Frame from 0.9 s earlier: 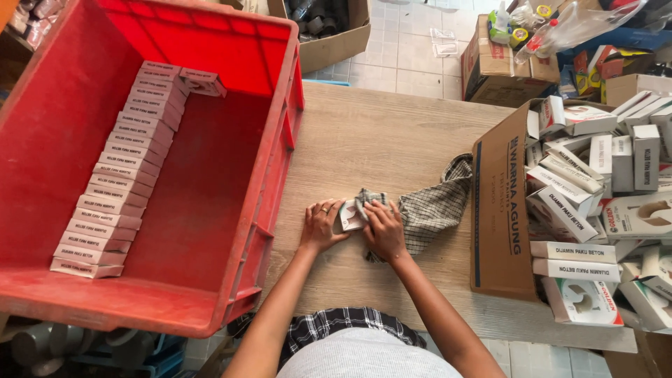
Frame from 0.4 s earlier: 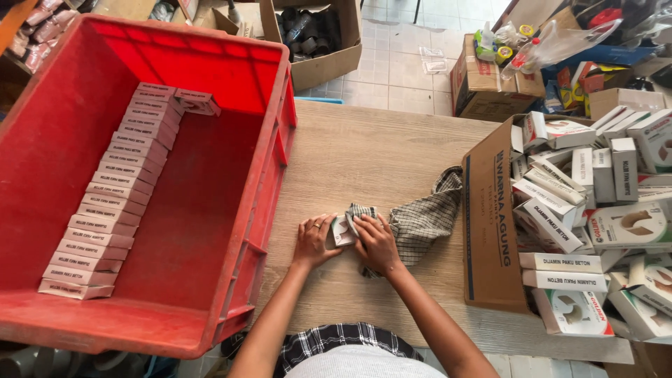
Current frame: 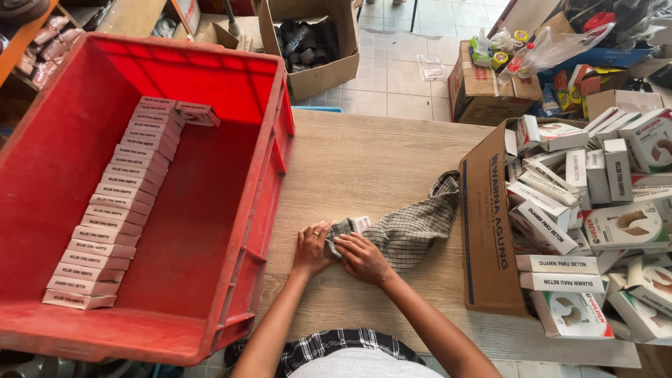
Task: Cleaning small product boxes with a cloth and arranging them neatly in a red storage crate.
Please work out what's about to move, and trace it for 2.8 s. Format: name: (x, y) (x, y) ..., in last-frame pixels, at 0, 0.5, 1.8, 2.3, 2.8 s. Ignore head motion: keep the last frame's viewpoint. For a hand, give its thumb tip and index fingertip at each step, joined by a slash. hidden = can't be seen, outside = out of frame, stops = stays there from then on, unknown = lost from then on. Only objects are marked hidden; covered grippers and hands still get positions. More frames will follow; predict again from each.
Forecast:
small white product box: (350, 230) (363, 224) (365, 228) stops
gray checkered cloth: (410, 230) (422, 230) stops
left hand: (340, 260)/(333, 224) (358, 252)/(342, 211) (355, 249)/(344, 217) (353, 251)/(343, 220) (352, 252)/(340, 222)
right hand: (342, 260)/(334, 247) (355, 233)/(351, 231) (356, 257)/(351, 237) (365, 256)/(361, 234) (362, 254)/(359, 235)

